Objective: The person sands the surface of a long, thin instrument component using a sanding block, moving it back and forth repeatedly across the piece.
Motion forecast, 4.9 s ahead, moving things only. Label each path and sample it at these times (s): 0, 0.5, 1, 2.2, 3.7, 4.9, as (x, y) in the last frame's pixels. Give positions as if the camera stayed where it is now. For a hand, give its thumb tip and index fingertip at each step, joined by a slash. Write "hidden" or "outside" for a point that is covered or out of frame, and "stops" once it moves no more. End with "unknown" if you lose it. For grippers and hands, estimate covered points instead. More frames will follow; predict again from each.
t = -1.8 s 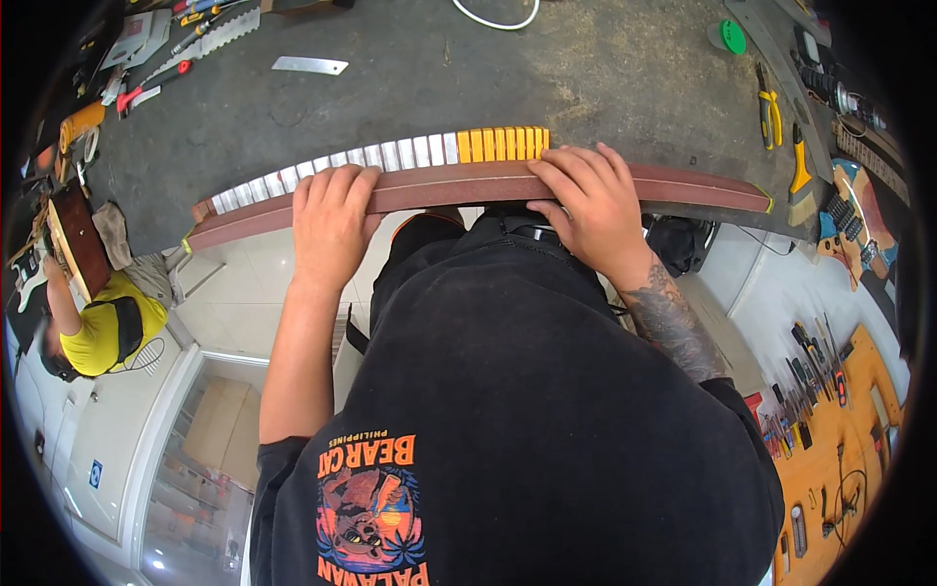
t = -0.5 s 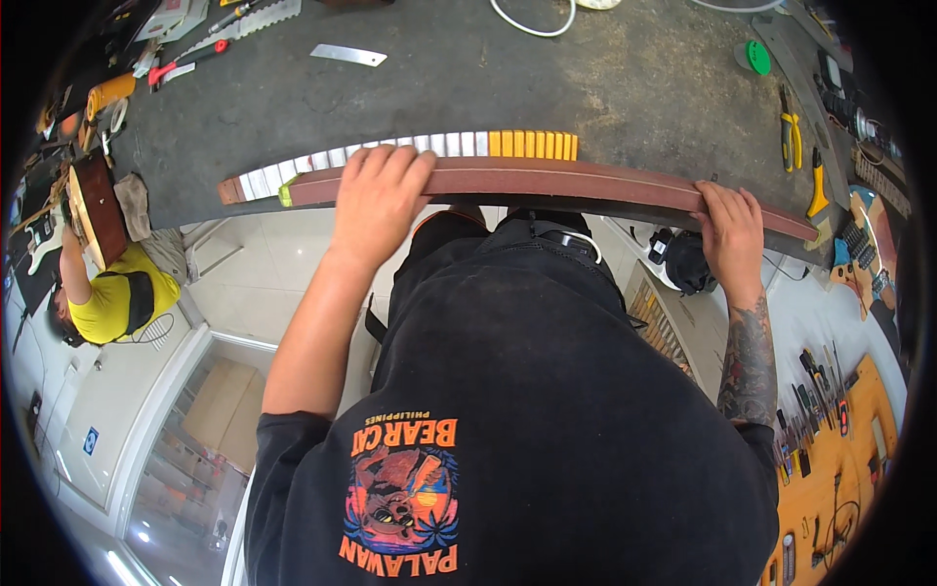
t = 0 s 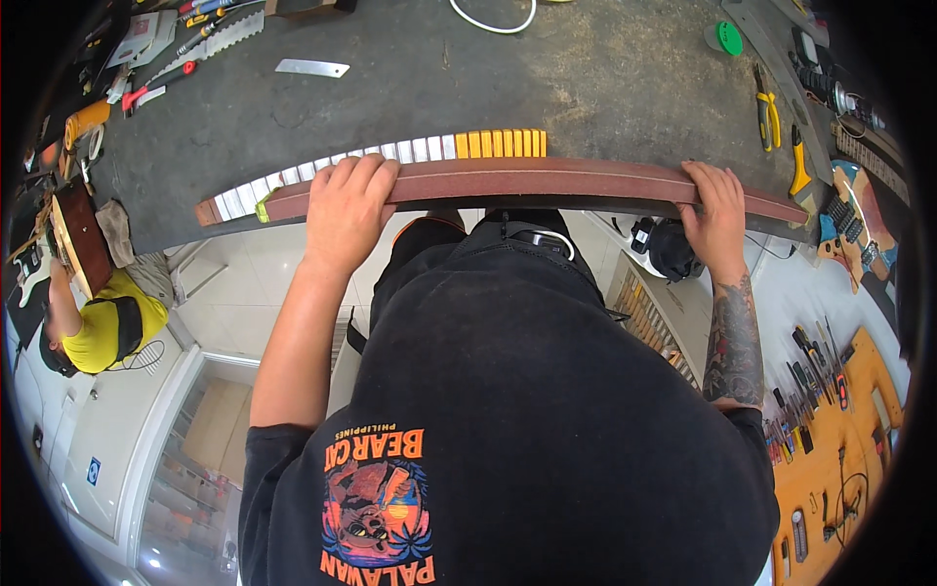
long reddish-brown sanding beam: (548, 179) (465, 187) (384, 187) (477, 183) (443, 193) (438, 190)
left hand: (389, 201)/(396, 164) (312, 224)/(309, 193) (234, 234)/(229, 209) (397, 212)/(406, 171) (330, 218)/(339, 179) (341, 219)/(343, 179)
right hand: (686, 201)/(687, 164) (669, 207)/(657, 170) (536, 189)/(513, 155) (624, 192)/(611, 163) (565, 200)/(551, 172) (567, 196)/(548, 165)

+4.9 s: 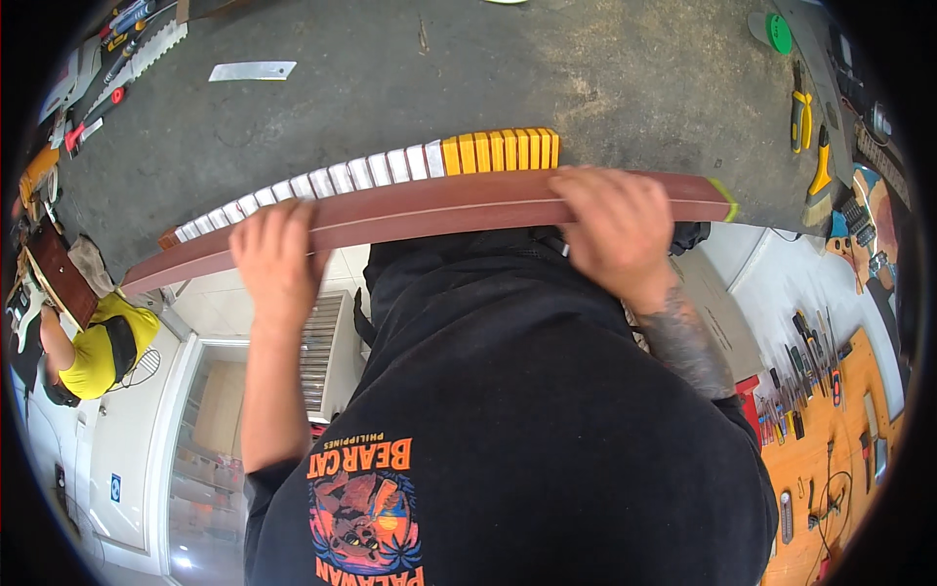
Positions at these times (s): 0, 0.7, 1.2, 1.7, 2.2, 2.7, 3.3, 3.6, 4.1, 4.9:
long reddish-brown sanding beam: (427, 208) (479, 187) (469, 182) (458, 173) (437, 162) (406, 165) (391, 182) (439, 186) (465, 195) (434, 210)
left hand: (316, 239)/(311, 199) (403, 220)/(401, 174) (364, 220)/(358, 170) (330, 214)/(321, 169) (307, 209)/(294, 166) (290, 204)/(268, 174) (307, 207)/(280, 184) (377, 206)/(370, 170) (393, 215)/(396, 177) (323, 235)/(320, 202)
right hand: (583, 210)/(564, 178) (664, 191)/(653, 159) (642, 185)/(627, 153) (611, 181)/(591, 144) (585, 174)/(562, 129) (531, 168)/(516, 134) (552, 183)/(545, 150) (628, 193)/(624, 168) (648, 204)/(644, 182) (579, 214)/(562, 191)

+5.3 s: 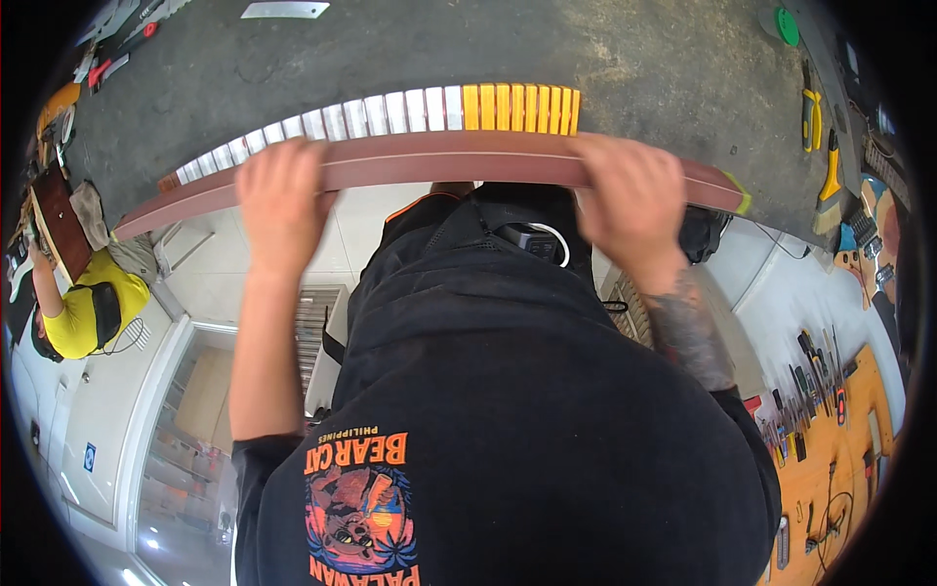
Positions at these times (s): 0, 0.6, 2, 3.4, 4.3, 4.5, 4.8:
long reddish-brown sanding beam: (427, 157) (409, 154) (484, 116) (483, 117) (420, 148) (470, 151) (429, 157)
left hand: (325, 185)/(325, 143) (292, 189)/(284, 146) (373, 159)/(372, 104) (369, 151)/(363, 102) (304, 182)/(301, 140) (383, 176)/(392, 130) (299, 191)/(293, 148)
right hand: (594, 172)/(578, 141) (555, 163)/(533, 130) (654, 137)/(642, 100) (640, 134)/(628, 100) (559, 158)/(542, 127) (655, 173)/(644, 141) (561, 164)/(544, 140)

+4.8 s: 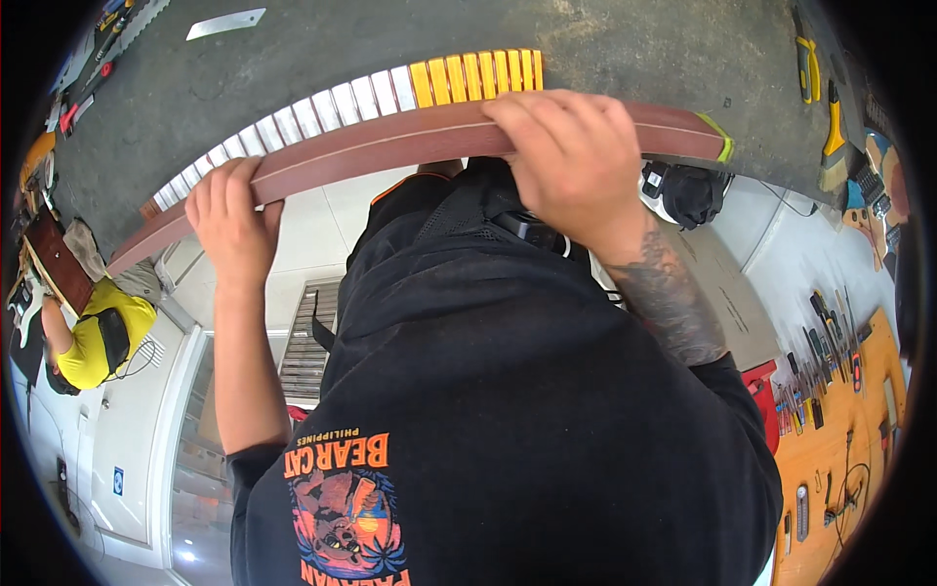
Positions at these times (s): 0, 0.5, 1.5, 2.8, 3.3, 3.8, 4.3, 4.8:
long reddish-brown sanding beam: (392, 142) (400, 147) (420, 147) (464, 111) (477, 96) (469, 87) (458, 88) (443, 93)
left hand: (273, 192)/(257, 153) (285, 193)/(273, 153) (311, 187)/(302, 147) (342, 165)/(335, 113) (355, 151)/(355, 95) (342, 140)/(334, 90) (325, 149)/(316, 100) (317, 149)/(304, 104)
right hand: (534, 133)/(511, 108) (559, 140)/(527, 109) (581, 145)/(557, 114) (632, 107)/(613, 74) (656, 97)/(636, 60) (638, 91)/(620, 52) (618, 85)/(600, 52) (604, 96)/(586, 57)

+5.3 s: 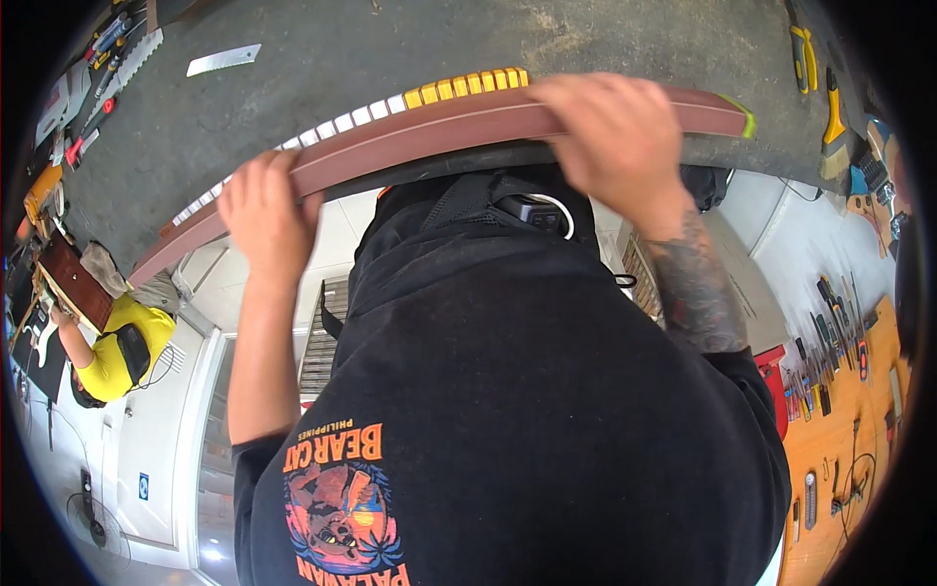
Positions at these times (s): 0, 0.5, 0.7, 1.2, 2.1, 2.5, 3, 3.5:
long reddish-brown sanding beam: (425, 133) (414, 147) (474, 135) (482, 145) (448, 166) (418, 162) (402, 159) (405, 148)
left hand: (307, 186)/(293, 149) (302, 197)/(285, 163) (381, 174)/(379, 130) (387, 180)/(385, 138) (342, 206)/(338, 170) (309, 205)/(297, 170) (298, 204)/(283, 169) (299, 195)/(284, 159)
right hand: (562, 118)/(540, 91) (552, 140)/(521, 107) (649, 136)/(633, 103) (643, 142)/(631, 115) (597, 157)/(575, 133) (560, 154)/(532, 126) (551, 153)/(514, 119) (548, 144)/(516, 108)

